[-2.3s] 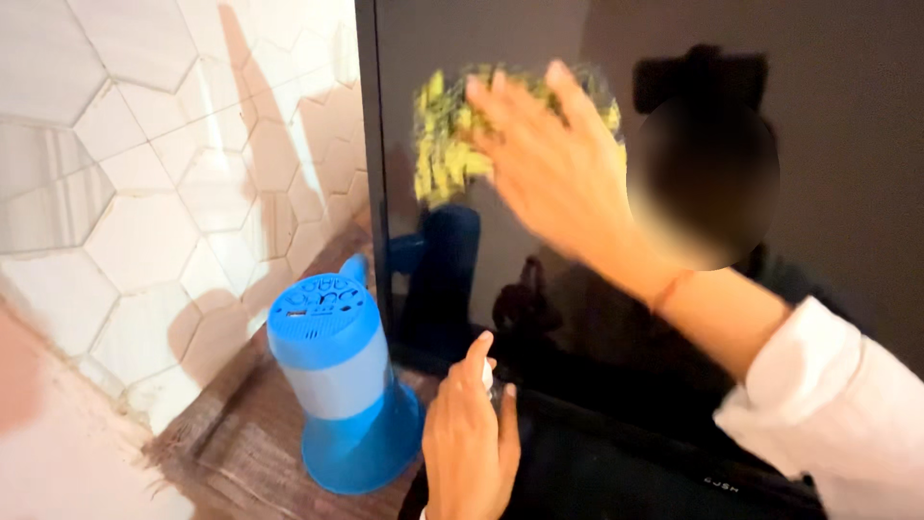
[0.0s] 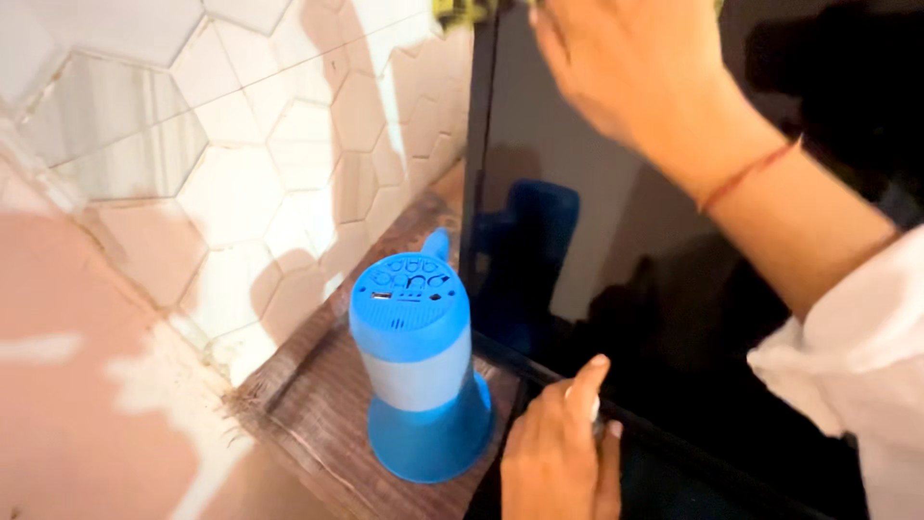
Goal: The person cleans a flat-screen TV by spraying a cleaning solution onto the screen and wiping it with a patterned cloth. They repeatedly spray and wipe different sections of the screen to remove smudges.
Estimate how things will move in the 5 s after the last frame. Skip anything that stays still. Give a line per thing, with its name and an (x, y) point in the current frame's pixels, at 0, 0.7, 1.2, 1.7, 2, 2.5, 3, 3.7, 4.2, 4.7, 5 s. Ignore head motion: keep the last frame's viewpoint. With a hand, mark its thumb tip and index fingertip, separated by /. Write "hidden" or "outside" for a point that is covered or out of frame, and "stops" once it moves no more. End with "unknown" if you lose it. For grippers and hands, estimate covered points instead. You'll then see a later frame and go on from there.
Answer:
yellow and black patterned cloth: (498, 9) (529, 318) (548, 172) (556, 185) (561, 192) (577, 339) outside (663, 336) (714, 363) (834, 65) (829, 67)
left hand: (615, 433)/(596, 358) (620, 416)/(594, 357) (618, 416)/(598, 356) (629, 421)/(603, 360) (624, 411)/(599, 352) (619, 403)/(592, 349) (617, 413)/(594, 354) (624, 416)/(604, 357) (621, 421)/(601, 360) (629, 427)/(618, 362) (632, 426)/(620, 360)
right hand: (546, 24)/(561, 15) (524, 364)/(482, 332) (554, 217)/(522, 172) unknown

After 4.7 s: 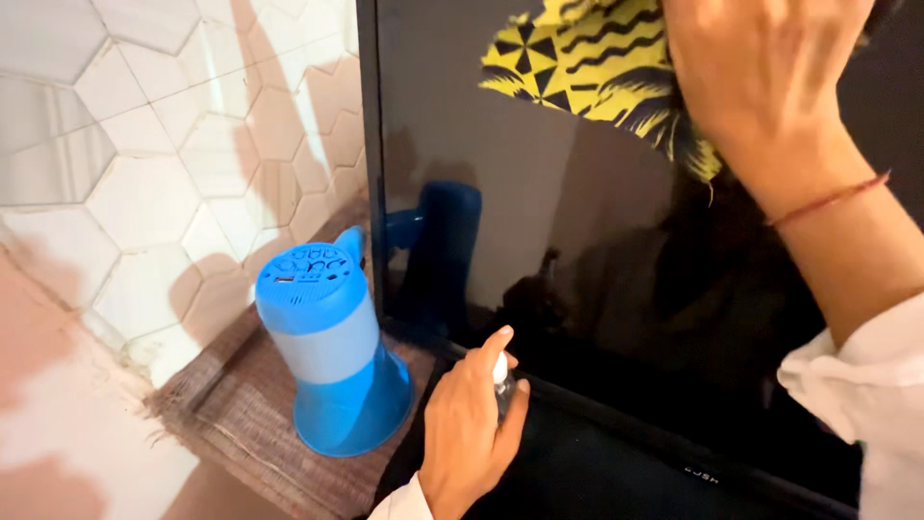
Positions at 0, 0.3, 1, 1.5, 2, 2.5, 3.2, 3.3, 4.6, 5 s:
yellow and black patterned cloth: (635, 65) (627, 66) (634, 153) (620, 357) (826, 29) (873, 105) (770, 424) (805, 406) (914, 373) outside
small clear spray bottle: (501, 393) (502, 391) (507, 397) (535, 365) (688, 299) (693, 321) (705, 342) (698, 340) (777, 383) (810, 410)
left hand: (520, 388)/(503, 330) (522, 387)/(507, 329) (526, 390)/(513, 333) (563, 352)/(535, 291) (717, 280)/(731, 183) (740, 319)/(792, 200) (743, 329)/(797, 260) (734, 326)/(783, 258) (833, 376)/(898, 312) (855, 403)/outside
right hand: (702, 22)/(701, 16) (594, 95)/(651, 9) (583, 206)/(570, 144) (597, 391)/(570, 346) (790, 80)/(828, 1) (781, 176)/(793, 117) (744, 465)/(720, 409) (770, 448)/(759, 384) (867, 433)/(867, 370) outside/(901, 477)

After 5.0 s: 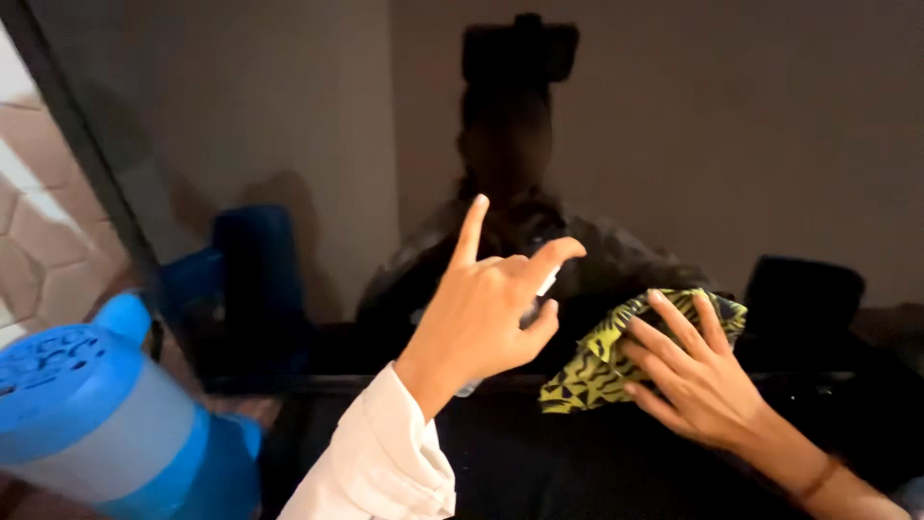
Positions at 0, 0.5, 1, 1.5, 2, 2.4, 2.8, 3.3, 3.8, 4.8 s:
yellow and black patterned cloth: (642, 347) (648, 179) (664, 75) (660, 289) (688, 340) (698, 327) (758, 209) outside (770, 187) (832, 180)
small clear spray bottle: (520, 321) (524, 325) (528, 334) (608, 289) (634, 270) (643, 263) (637, 262) (638, 254) (641, 259) (667, 277)
left hand: (549, 303)/(577, 246) (555, 306)/(584, 243) (559, 320)/(589, 260) (649, 264)/(687, 203) (653, 251)/(694, 193) (662, 246)/(703, 182) (684, 246)/(720, 169) (679, 235)/(714, 163) (675, 236)/(718, 171) (691, 258)/(742, 199)
right hand: (627, 393)/(621, 347) (602, 229)/(628, 164) (597, 137)/(619, 77) (635, 331)/(623, 293) (666, 374)/(660, 344) (674, 364)/(701, 333) (678, 253)/(732, 200) (712, 2)/outside (704, 224)/(714, 163) (740, 212)/(808, 142)

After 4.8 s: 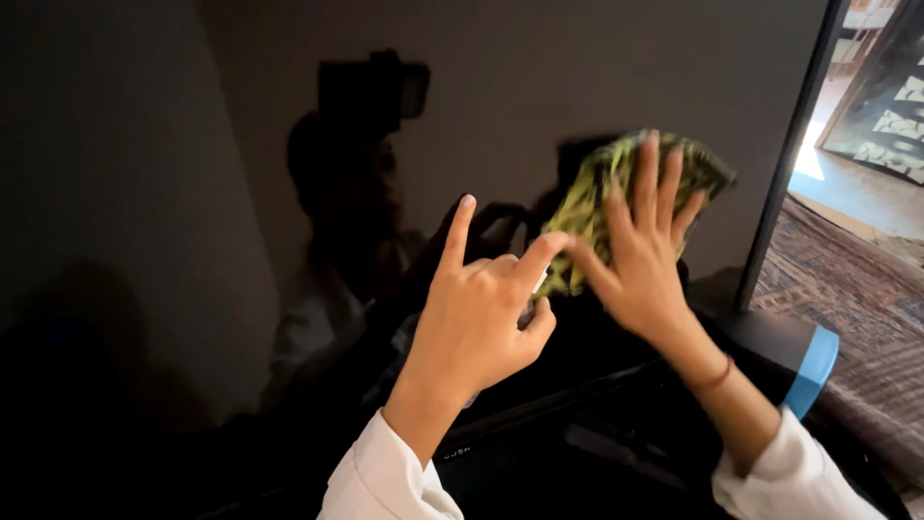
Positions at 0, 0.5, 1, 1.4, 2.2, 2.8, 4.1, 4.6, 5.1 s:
yellow and black patterned cloth: (628, 202) (633, 57) (630, 269) (622, 315) (655, 113) (680, 183) (657, 333) (647, 207) (627, 99)
small clear spray bottle: (520, 321) (518, 331) (502, 324) (509, 328) (515, 336) (491, 342) (529, 321) (529, 322) (519, 320)
left hand: (536, 297)/(562, 237) (533, 310)/(563, 250) (524, 305)/(550, 242) (525, 303)/(554, 242) (531, 312)/(562, 250) (513, 325)/(539, 266) (557, 304)/(580, 238) (558, 303)/(578, 237) (551, 304)/(571, 231)
right hand: (569, 240)/(604, 172) (616, 35)/outside (594, 294)/(605, 255) (585, 346)/(604, 315) (604, 116)/(665, 43) (634, 252)/(650, 181) (694, 362)/(645, 349) (640, 263)/(626, 209) (598, 185)/(581, 123)

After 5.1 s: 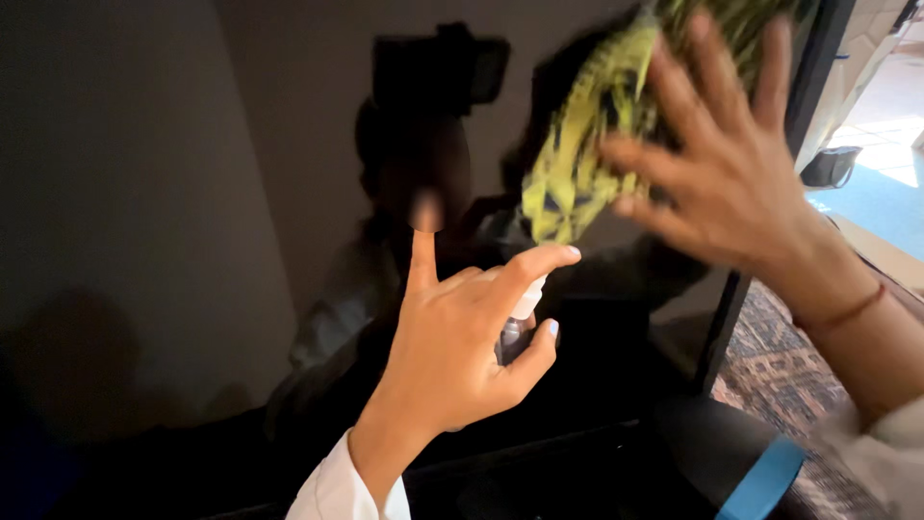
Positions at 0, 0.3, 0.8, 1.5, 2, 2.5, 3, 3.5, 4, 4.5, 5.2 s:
yellow and black patterned cloth: (650, 108) (650, 284) (671, 376) (724, 43) (727, 103) (712, 271) (749, 40) (811, 107) (765, 299) (755, 322) (789, 39)
small clear spray bottle: (510, 341) (509, 344) (517, 346) (544, 371) (573, 338) (600, 326) (608, 338) (611, 335) (635, 330) stops
left hand: (547, 325)/(573, 252) (551, 331)/(574, 249) (557, 327)/(578, 254) (578, 356)/(606, 291) (612, 322)/(645, 253) (643, 297)/(675, 223) (651, 315)/(685, 240) (653, 313)/(688, 242) (676, 309)/(715, 241) (676, 314)/(714, 246) (676, 316)/(720, 247)
right hand: (611, 200)/(599, 131) (631, 364)/(591, 312) (726, 360)/(647, 379) (748, 88)/outside (724, 152)/(760, 82) (714, 310)/(745, 246) (778, 27)/outside (802, 155)/(792, 135) (757, 328)/(756, 317) (741, 364)/(741, 338) outside

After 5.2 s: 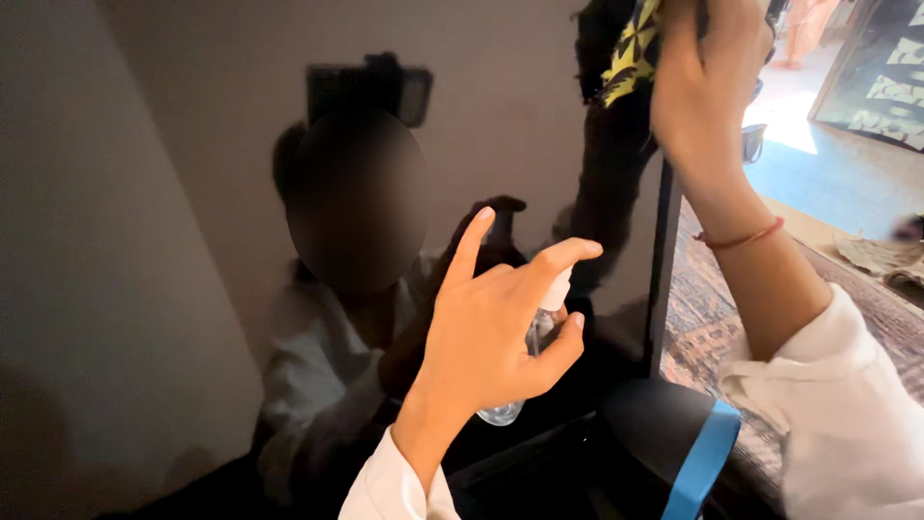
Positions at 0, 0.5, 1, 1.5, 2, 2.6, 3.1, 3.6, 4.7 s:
yellow and black patterned cloth: (638, 46) (683, 143) (660, 300) (637, 268) (644, 103) (629, 94) (416, 99) (544, 11) (215, 32)
small clear spray bottle: (531, 341) (531, 339) (503, 334) (385, 345) (387, 365) (242, 386) (263, 417) (221, 436) (277, 424)
left hand: (568, 315)/(591, 245) (568, 313)/(588, 241) (538, 305)/(558, 233) (434, 296)/(417, 217) (440, 318)/(423, 240) (294, 329)/(255, 251) (313, 365)/(294, 290) (278, 388)/(253, 306) (326, 379)/(311, 299)
right hand: (685, 1)/outside (679, 182)/(670, 157) (655, 322)/(660, 326) (614, 301)/(637, 266) (594, 143)/(631, 90) (575, 138)/(609, 75) (355, 163)/(364, 99) (578, 12)/outside outside

